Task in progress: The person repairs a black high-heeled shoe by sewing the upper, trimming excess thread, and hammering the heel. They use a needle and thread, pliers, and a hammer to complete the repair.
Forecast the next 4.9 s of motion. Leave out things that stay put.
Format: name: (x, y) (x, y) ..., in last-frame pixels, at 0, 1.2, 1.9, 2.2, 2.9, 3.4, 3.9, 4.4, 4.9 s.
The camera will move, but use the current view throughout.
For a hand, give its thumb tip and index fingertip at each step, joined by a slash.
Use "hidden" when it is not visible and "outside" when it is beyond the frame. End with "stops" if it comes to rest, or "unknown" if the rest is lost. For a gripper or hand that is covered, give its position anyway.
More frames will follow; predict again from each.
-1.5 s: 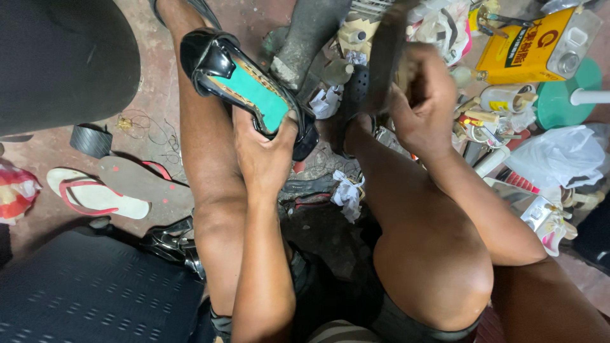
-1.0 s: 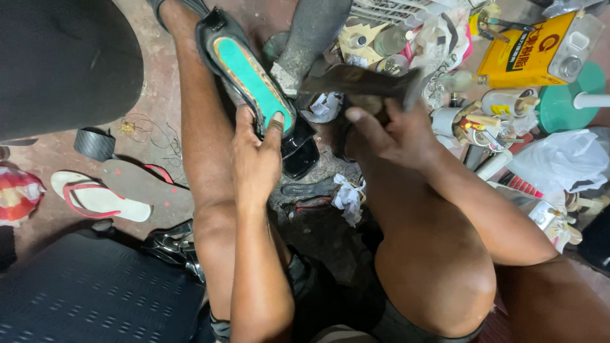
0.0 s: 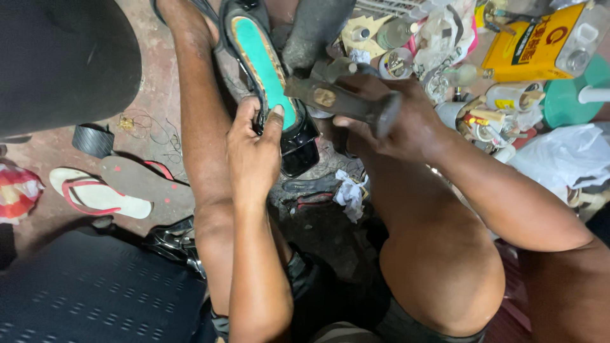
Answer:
black high-heeled shoe with green insole: (270, 86) (266, 88) (272, 83) (275, 94) (289, 96) (268, 89) (205, 101) (178, 131) (184, 143)
claw hammer with wooden handle: (345, 99) (319, 82) (329, 87) (320, 83) (327, 55) (334, 36) (359, 118) (330, 137) (333, 152)
left hand: (279, 111)/(275, 102) (278, 105)/(286, 97) (279, 104)/(284, 91) (281, 108)/(281, 97) (295, 113)/(281, 101) (282, 106)/(278, 90) (247, 97)/(235, 78) (181, 126)/(214, 112) (201, 131)/(191, 109)
right hand: (340, 123)/(346, 85) (322, 99)/(311, 76) (332, 104)/(314, 79) (325, 100)/(328, 83) (320, 84)/(336, 69) (332, 83)/(344, 63) (327, 142)/(330, 107) (300, 169)/(311, 128) (303, 188)/(306, 152)

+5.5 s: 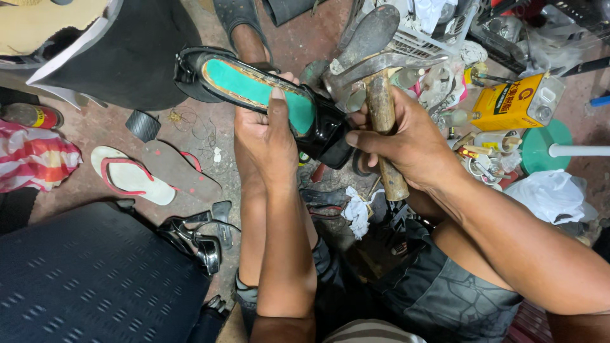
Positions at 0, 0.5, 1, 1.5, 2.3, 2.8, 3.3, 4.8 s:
black high-heeled shoe with green insole: (267, 100) (291, 97) (321, 82) (325, 70) (341, 71) (341, 68) (341, 62) (354, 52)
claw hammer with wooden handle: (382, 107) (438, 48) (451, 21) (393, 56) (392, 80) (381, 82) (387, 81) (451, 52)
left hand: (276, 89)/(274, 77) (297, 88)/(294, 81) (316, 75)/(316, 65) (322, 52)/(324, 59) (343, 53)/(326, 68) (343, 53)/(330, 62) (345, 50)/(325, 60) (315, 69)/(316, 55)
right hand: (350, 142)/(361, 113) (410, 64)/(413, 66) (451, 12)/(452, 6) (383, 73)/(388, 55) (378, 88)/(391, 64) (381, 92)/(388, 68) (381, 96)/(394, 72) (408, 83)/(428, 63)

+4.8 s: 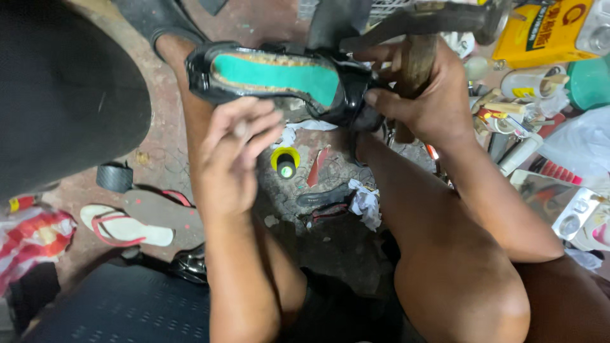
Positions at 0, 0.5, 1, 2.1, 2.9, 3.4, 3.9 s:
black high-heeled shoe with green insole: (284, 81) (307, 83) (305, 84) (282, 103) (261, 93) (256, 97) (258, 74)
claw hammer with wooden handle: (419, 43) hidden hidden (364, 79) (400, 74) (352, 80) (341, 80)
left hand: (238, 128)/(238, 100) (266, 123)/(254, 94) (303, 134)/(303, 126) (301, 126)/(285, 123) (218, 81)/(214, 66) (218, 83)/(207, 63) (220, 53)/(206, 31)
right hand: (369, 100)/(390, 66) (370, 50)/(373, 19) unknown

